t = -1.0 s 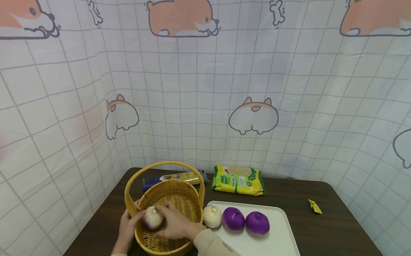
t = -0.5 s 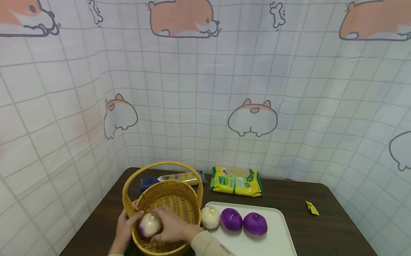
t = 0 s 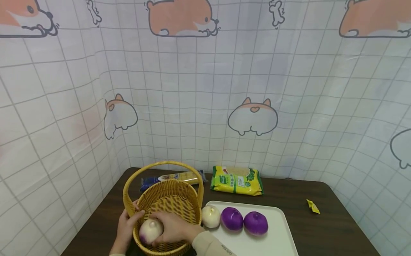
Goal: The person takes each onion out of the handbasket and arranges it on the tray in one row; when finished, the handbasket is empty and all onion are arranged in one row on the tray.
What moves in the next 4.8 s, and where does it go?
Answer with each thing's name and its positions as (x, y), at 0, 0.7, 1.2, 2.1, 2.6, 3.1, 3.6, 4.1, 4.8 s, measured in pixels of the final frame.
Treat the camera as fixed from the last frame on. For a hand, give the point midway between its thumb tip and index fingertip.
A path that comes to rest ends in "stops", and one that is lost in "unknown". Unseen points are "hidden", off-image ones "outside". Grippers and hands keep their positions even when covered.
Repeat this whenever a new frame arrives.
white onion with purple patches: (150, 231) (156, 230) (168, 225) (190, 217) (205, 221) (227, 227) (253, 219) (272, 218) (282, 223)
right hand: (152, 225) (155, 224) (165, 220) (188, 212) (203, 215) (225, 221) (249, 214) (268, 211) (278, 217)

